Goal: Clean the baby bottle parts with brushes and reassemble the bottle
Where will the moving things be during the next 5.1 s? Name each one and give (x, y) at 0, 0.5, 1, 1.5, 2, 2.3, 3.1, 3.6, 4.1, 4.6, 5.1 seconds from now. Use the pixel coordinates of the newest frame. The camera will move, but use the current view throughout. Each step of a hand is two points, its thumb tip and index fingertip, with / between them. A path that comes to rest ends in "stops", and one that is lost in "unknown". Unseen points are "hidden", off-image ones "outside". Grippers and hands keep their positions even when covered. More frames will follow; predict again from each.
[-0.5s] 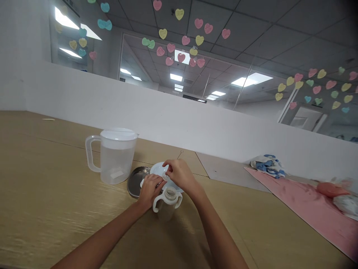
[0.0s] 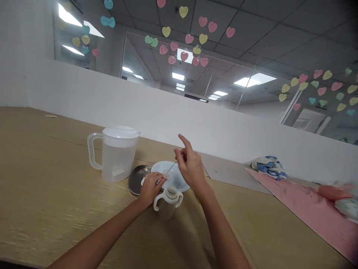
thin wire cleaning brush: (173, 165) (169, 171) (172, 176) (170, 175) hidden hidden hidden hidden hidden (175, 164) (178, 163)
clear silicone bottle nipple: (165, 177) (164, 176) (168, 180) (168, 177) (164, 174) (162, 172) (161, 171) (168, 168) (171, 171) (171, 173) (173, 170)
left hand: (166, 178)/(165, 183) (167, 179)/(166, 185) (169, 182)/(168, 188) (169, 180)/(169, 185) (166, 176)/(167, 181) (165, 174)/(167, 178) (163, 173)/(164, 179) (170, 171)/(171, 175) (171, 174)/(172, 180) (172, 174)/(173, 179) (172, 174)/(174, 177)
right hand: (177, 150)/(177, 138) (170, 157)/(169, 164) (169, 158)/(173, 168) (163, 160)/(169, 170) (162, 162)/(166, 166) (162, 165)/(166, 171) (164, 169)/(163, 170) (172, 165)/(172, 166) (174, 166)/(174, 168) (179, 153)/(177, 155) (185, 150)/(182, 153)

